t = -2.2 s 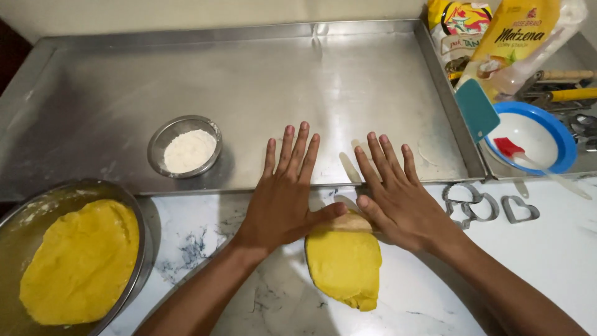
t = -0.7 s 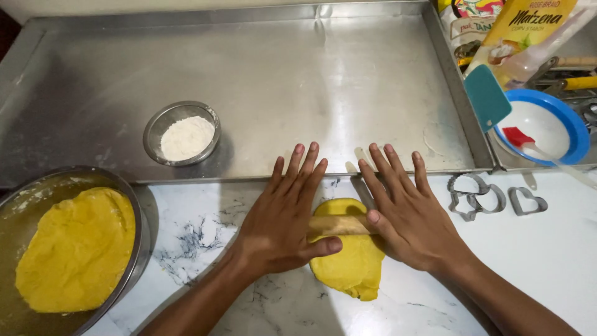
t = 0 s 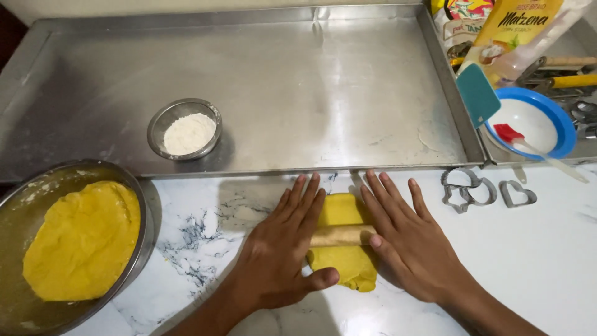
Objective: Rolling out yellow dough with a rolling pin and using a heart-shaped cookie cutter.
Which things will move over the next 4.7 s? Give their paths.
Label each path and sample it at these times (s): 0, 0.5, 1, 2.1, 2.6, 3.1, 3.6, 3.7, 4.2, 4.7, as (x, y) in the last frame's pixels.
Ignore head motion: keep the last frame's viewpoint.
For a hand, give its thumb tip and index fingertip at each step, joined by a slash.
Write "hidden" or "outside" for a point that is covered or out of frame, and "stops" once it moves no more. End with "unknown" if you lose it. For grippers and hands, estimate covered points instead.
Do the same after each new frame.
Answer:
wooden rolling pin: (343, 235) (345, 257) (348, 244) (346, 194) (350, 253) (348, 233) (376, 243) (403, 244) (455, 191) (428, 156)
small piece of yellow dough: (343, 246) (343, 246) (343, 246) (343, 246) (343, 246) (343, 246) (343, 246) (343, 246) (349, 244) (369, 230)
left hand: (342, 274)/(316, 192) (347, 321)/(322, 237) (349, 284)/(320, 200) (346, 171)/(312, 102) (349, 324)/(325, 236) (332, 230)/(321, 202) (347, 204)/(338, 185) (350, 215)/(337, 193) (359, 207)/(350, 195) (354, 201)/(349, 194)
right hand: (371, 233)/(364, 186) (378, 282)/(372, 227) (379, 255)/(377, 199) (364, 160)/(373, 112) (379, 286)/(378, 233) (377, 245)/(371, 217) (427, 246)/(421, 239) (459, 244)/(449, 248) (501, 220)/(473, 229) (393, 239)/(403, 215)

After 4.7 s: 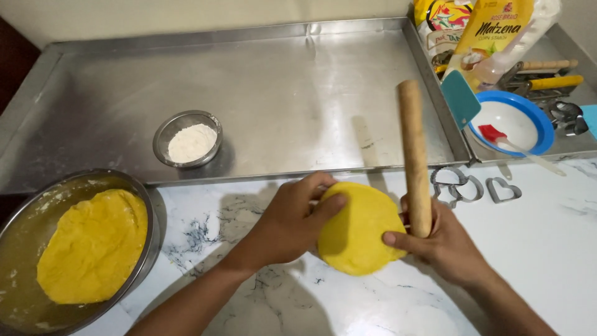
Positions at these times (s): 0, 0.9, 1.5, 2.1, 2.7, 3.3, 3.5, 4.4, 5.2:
wooden rolling pin: (415, 159) (347, 219) (349, 216) (347, 236) (354, 256) (350, 270) (352, 260) (350, 278) (352, 278)
small piece of yellow dough: (360, 229) (348, 244) stops
left hand: (344, 201)/(340, 196) (302, 193)/(293, 194) (332, 173)/(311, 150) (331, 199)/(298, 162) (333, 247)/(308, 200) (340, 278)/(307, 225) (340, 238)/(308, 189) (360, 284)/(314, 204) (363, 314)/(330, 216)
right hand: (385, 238)/(395, 216) (369, 241)/(373, 208) (363, 187)/(361, 154) (373, 224)/(375, 175) (380, 257)/(378, 210) (389, 280)/(383, 227) (385, 241)/(379, 194) (386, 262)/(388, 209) (379, 272)/(382, 216)

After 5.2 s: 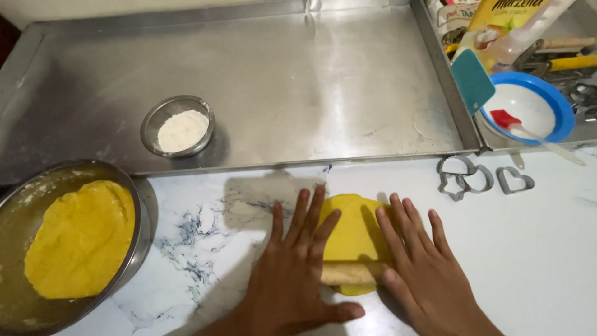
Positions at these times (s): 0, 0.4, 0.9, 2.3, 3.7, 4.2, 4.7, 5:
wooden rolling pin: (352, 273) (349, 248) (356, 237) (342, 214) (343, 225) (349, 188) (355, 220) (356, 203)
left hand: (363, 311)/(328, 209) (362, 250)/(324, 161) (353, 221)/(318, 158) (370, 218)/(325, 142) (368, 233)/(319, 154) (356, 161)/(310, 94) (349, 218)/(313, 163) (359, 181)/(328, 129)
right hand: (380, 267)/(384, 208) (371, 213)/(381, 158) (382, 192)/(384, 145) (364, 179)/(372, 130) (369, 202)/(379, 150) (371, 131)/(386, 92) (387, 191)/(384, 150) (383, 154)/(387, 113)

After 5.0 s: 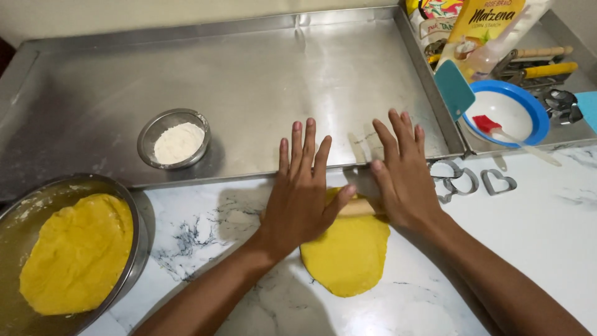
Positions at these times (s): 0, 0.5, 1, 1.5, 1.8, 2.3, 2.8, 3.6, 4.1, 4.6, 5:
wooden rolling pin: (350, 207) (334, 202) (334, 212) (331, 225) (330, 234) (332, 244) (336, 256) (343, 277) (344, 286) (343, 217) (336, 209)
left hand: (352, 186)/(322, 137) (317, 153)/(296, 122) (297, 156)/(269, 129) (299, 199)/(284, 148) (296, 216)/(290, 166) (309, 237)/(301, 191) (312, 259)/(307, 217) (313, 311)/(312, 264) (310, 313)/(311, 278) (337, 212)/(295, 145) (318, 172)/(295, 134)
right hand: (375, 160)/(377, 121) (341, 169)/(342, 120) (361, 166)/(378, 124) (362, 201)/(374, 154) (366, 217)/(376, 170) (367, 235)/(373, 188) (367, 258)/(370, 209) (381, 299)/(381, 249) (387, 303)/(389, 261) (362, 185)/(367, 137) (361, 167)/(365, 126)

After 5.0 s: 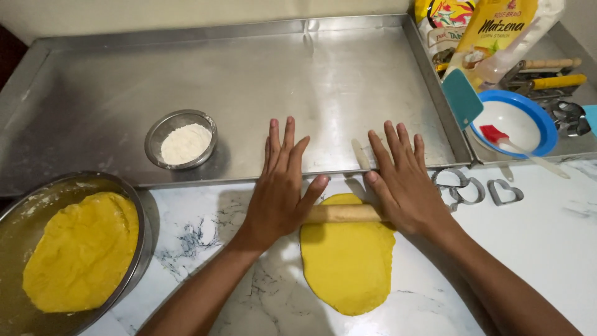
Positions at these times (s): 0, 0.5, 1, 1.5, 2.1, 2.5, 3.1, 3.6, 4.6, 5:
wooden rolling pin: (343, 214) (343, 211) (341, 219) (345, 238) (348, 238) (351, 214) (346, 194) (350, 230) (356, 233) (365, 251)
left hand: (326, 176)/(303, 137) (329, 155)/(314, 126) (332, 172)/(309, 139) (342, 219)/(330, 173) (363, 244)/(331, 175) (363, 187)/(337, 140) (357, 157)/(336, 128) (369, 246)/(346, 175) (383, 258)/(349, 186) (382, 286)/(355, 224)
right hand: (369, 172)/(373, 131) (360, 156)/(362, 124) (363, 164)/(368, 134) (363, 204)/(378, 163) (386, 200)/(392, 158) (371, 172)/(379, 138) (361, 144)/(374, 112) (388, 205)/(381, 169) (383, 217)/(383, 171) (393, 261)/(387, 212)

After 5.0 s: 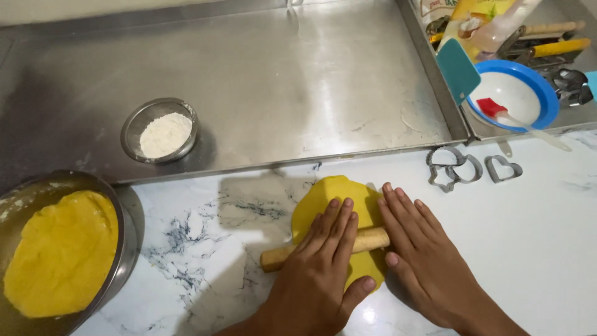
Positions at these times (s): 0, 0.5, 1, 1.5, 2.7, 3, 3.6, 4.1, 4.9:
wooden rolling pin: (358, 242) (345, 234) (340, 242) (345, 258) (351, 283) (356, 298) (356, 284) (353, 299) (357, 257)
left hand: (377, 278)/(348, 214) (329, 198)/(307, 156) (294, 186)/(258, 155) (309, 225)/(288, 187) (327, 254)/(293, 203) (338, 286)/(305, 228) (342, 269)/(307, 200) (355, 330)/(319, 233) (361, 261)/(320, 186)
right hand: (387, 252)/(381, 200) (383, 192)/(374, 150) (371, 209)/(373, 156) (380, 237)/(378, 184) (380, 249)/(386, 190) (386, 272)/(393, 212) (386, 250)/(397, 194) (384, 291)/(394, 226) (389, 215)/(393, 164)

